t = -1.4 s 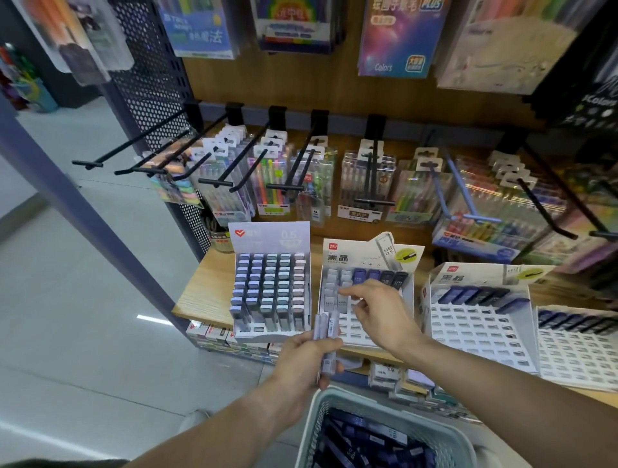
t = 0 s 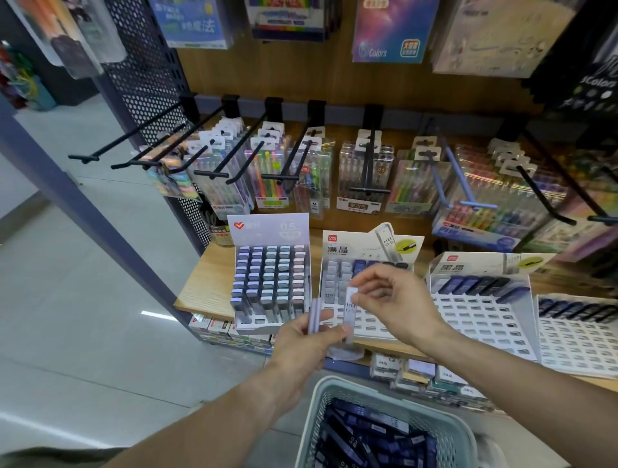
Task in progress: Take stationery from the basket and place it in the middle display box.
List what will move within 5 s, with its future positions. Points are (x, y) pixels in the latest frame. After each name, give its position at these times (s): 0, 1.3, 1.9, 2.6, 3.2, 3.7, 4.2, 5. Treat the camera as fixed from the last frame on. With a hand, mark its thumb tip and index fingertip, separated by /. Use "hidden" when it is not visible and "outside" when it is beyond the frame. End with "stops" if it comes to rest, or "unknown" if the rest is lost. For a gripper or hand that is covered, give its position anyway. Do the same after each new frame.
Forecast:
clear pencil lead case: (350, 314) (324, 315) (328, 321) (351, 301) (344, 299) stops
clear pencil lead case: (315, 318) (299, 323) (288, 309) (308, 332) (317, 329) (329, 326) (344, 328) (333, 304)
left hand: (347, 330)/(336, 321) (326, 335)/(319, 326) (326, 317)/(315, 310) (306, 329)/(328, 324) (315, 333)/(316, 323) (332, 332)/(323, 315) (342, 332)/(334, 311) (315, 346)/(327, 296)
right hand: (352, 300)/(354, 289) (337, 296)/(326, 287) (344, 341)/(341, 340) (361, 294)/(364, 288) (353, 294)/(343, 287) (342, 318)/(337, 317) (340, 314)/(336, 302) (337, 298)/(336, 297)

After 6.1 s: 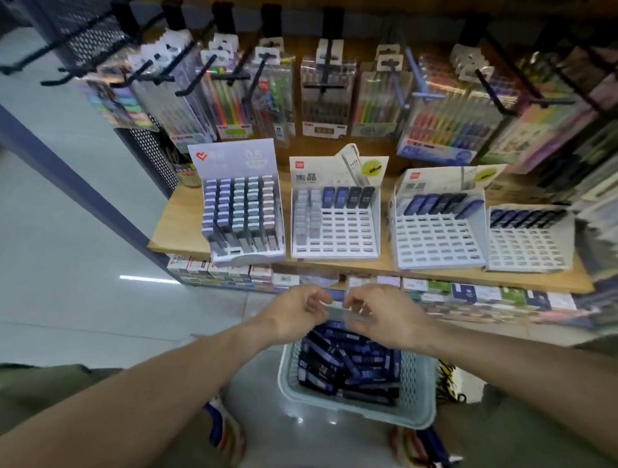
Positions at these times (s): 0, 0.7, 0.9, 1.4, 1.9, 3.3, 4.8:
blue pencil lead case: hidden hidden hidden hidden hidden (359, 349) (347, 180)
blue pencil lead case: hidden hidden hidden hidden hidden (346, 349) (293, 228)
left hand: (325, 311)/(331, 302) (326, 358)/(329, 327) (332, 361)/(335, 321) (340, 366)/(339, 345) (336, 365)/(333, 359) (356, 352)/(361, 344) (316, 226)/(319, 223)
right hand: (344, 322)/(344, 304) (365, 357)/(362, 329) (353, 360)/(358, 328) (356, 381)/(358, 356) (356, 370)/(352, 353) (363, 348)/(357, 342) (357, 171)/(359, 156)

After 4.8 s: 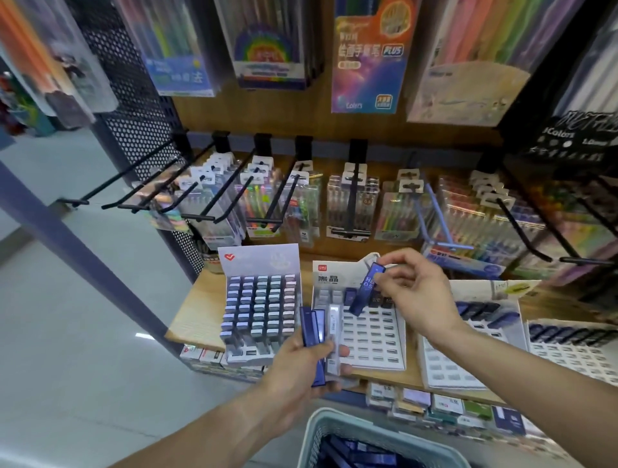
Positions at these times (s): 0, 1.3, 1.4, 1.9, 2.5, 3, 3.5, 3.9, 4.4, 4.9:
clear pencil lead case: (334, 339) (335, 347) (337, 352) (342, 344) (349, 383) (340, 336) (337, 342) (336, 336) (335, 340) (334, 332)
blue pencil lead case: (366, 289) (350, 302) stops
blue pencil lead case: (320, 343) (323, 349) (326, 349) (315, 340) (326, 356) (295, 379) (289, 380) (297, 374) (310, 375) (317, 354)
blue pencil lead case: hidden hidden hidden hidden hidden hidden (298, 371) (291, 394) (298, 367) (296, 338)
blue pencil lead case: (309, 338) (313, 344) (315, 344) (303, 340) (314, 354) hidden hidden hidden (287, 370) (283, 345)
left hand: (333, 339)/(337, 333) (333, 348)/(336, 342) (334, 348)/(340, 344) (344, 344)/(327, 364) (364, 386)/(335, 375) (302, 377)/(315, 378) (296, 371)/(312, 373) (308, 373)/(310, 374) (315, 373)/(316, 378) (326, 351)/(319, 370)
right hand: (376, 279)/(378, 266) (344, 323)/(325, 308) (347, 335)/(332, 324) (351, 376)/(352, 372) (347, 364)/(342, 338) (348, 329)/(352, 324) (344, 329)/(346, 328) (343, 330)/(344, 330) (343, 336)/(335, 330) (338, 353)/(339, 349)

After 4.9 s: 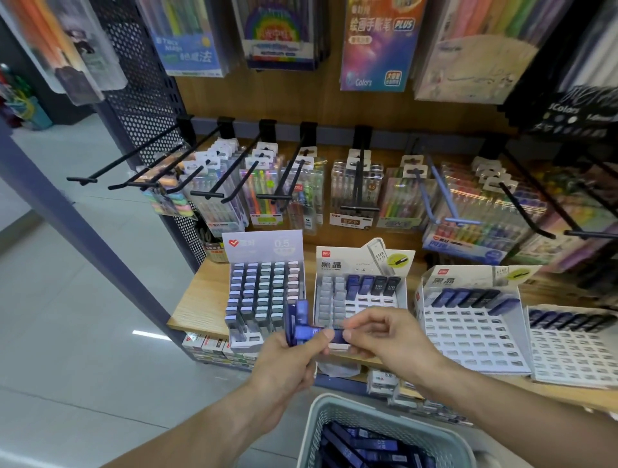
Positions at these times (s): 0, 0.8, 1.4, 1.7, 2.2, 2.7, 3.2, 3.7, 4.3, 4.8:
blue pencil lead case: (323, 335) (372, 293) (370, 289) stops
blue pencil lead case: (302, 318) (316, 337) (316, 347) (325, 338) (347, 326) (361, 347) (374, 300) (356, 295) (354, 294) (352, 292)
blue pencil lead case: (290, 325) (310, 342) (323, 333) (322, 329) (320, 322) (315, 317) (318, 326) (321, 325) (325, 325) (343, 323)
left hand: (332, 331)/(324, 349) (325, 334)/(341, 338) (332, 332)/(343, 330) (329, 330)/(345, 327) (346, 337)/(344, 323) (349, 329)/(339, 327) (318, 330)/(342, 331) (323, 325)/(332, 321) (325, 331)/(325, 324) (343, 340)/(339, 320)
right hand: (344, 334)/(344, 330) (383, 289)/(383, 282) (380, 286)/(377, 279) (378, 288)/(369, 282) (362, 308)/(365, 297) (356, 339)/(354, 318) (379, 290)/(372, 274) (360, 290)/(359, 282) (361, 294)/(355, 286) (347, 300)/(348, 294)

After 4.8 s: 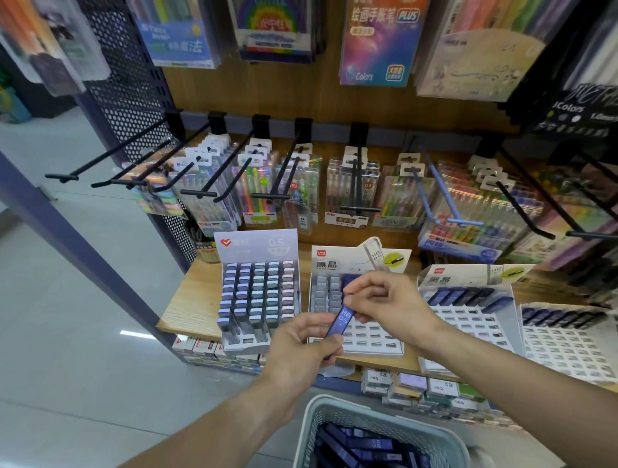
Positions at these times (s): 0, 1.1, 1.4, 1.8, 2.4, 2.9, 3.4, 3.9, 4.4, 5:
blue pencil lead case: (339, 323) (362, 292) stops
blue pencil lead case: hidden hidden hidden hidden hidden hidden hidden hidden outside (402, 442)
bunch of black and blue lead cases: hidden hidden hidden hidden hidden hidden hidden hidden outside (364, 421)
left hand: (341, 342)/(336, 322) (322, 349)/(337, 294) (324, 352)/(337, 296) (320, 350)/(339, 298) outside outside/(351, 442) outside/(351, 445) outside/(348, 454) (368, 447)/(345, 435) (393, 394)/(393, 402)
right hand: (344, 301)/(345, 295) (371, 290)/(365, 283) (375, 294)/(367, 286) (377, 316)/(369, 287) outside outside outside outside outside/(387, 456) (389, 419)/(394, 402)

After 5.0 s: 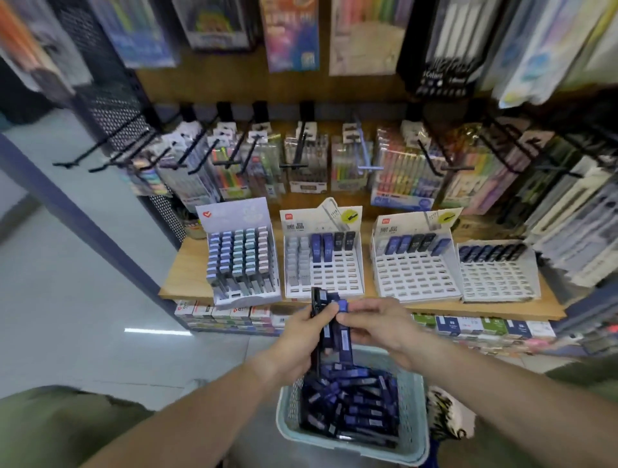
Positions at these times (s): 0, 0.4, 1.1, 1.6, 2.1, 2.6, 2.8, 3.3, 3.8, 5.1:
blue pencil lead case: (344, 332) (333, 269) (324, 264) (321, 239) (313, 245) (309, 239) stops
blue pencil lead case: (333, 326) (318, 274) (308, 271) (307, 279) (302, 278) (307, 277) (313, 267) (322, 244) (311, 262) (324, 244)
bunch of black and blue lead cases: (320, 326) (299, 274) (292, 275) (292, 284) (285, 282) (290, 279) (291, 277) (292, 273) (275, 263) (286, 279)
left hand: (339, 303)/(343, 312) (320, 250)/(325, 252) (307, 252)/(310, 257) (305, 261)/(306, 268) (301, 257)/(298, 265) (312, 253)/(310, 263) (313, 253)/(311, 266) (318, 258)/(315, 266) (305, 252)/(294, 251) (301, 259)/(300, 267)
right hand: (337, 321)/(344, 312) (319, 263)/(328, 246) (315, 258)/(313, 239) (326, 236)/(326, 229) (320, 244)/(314, 238) (304, 253)/(302, 251) (315, 244)/(315, 240) (327, 228)/(328, 226) (314, 276)/(314, 259) (331, 242)/(325, 235)

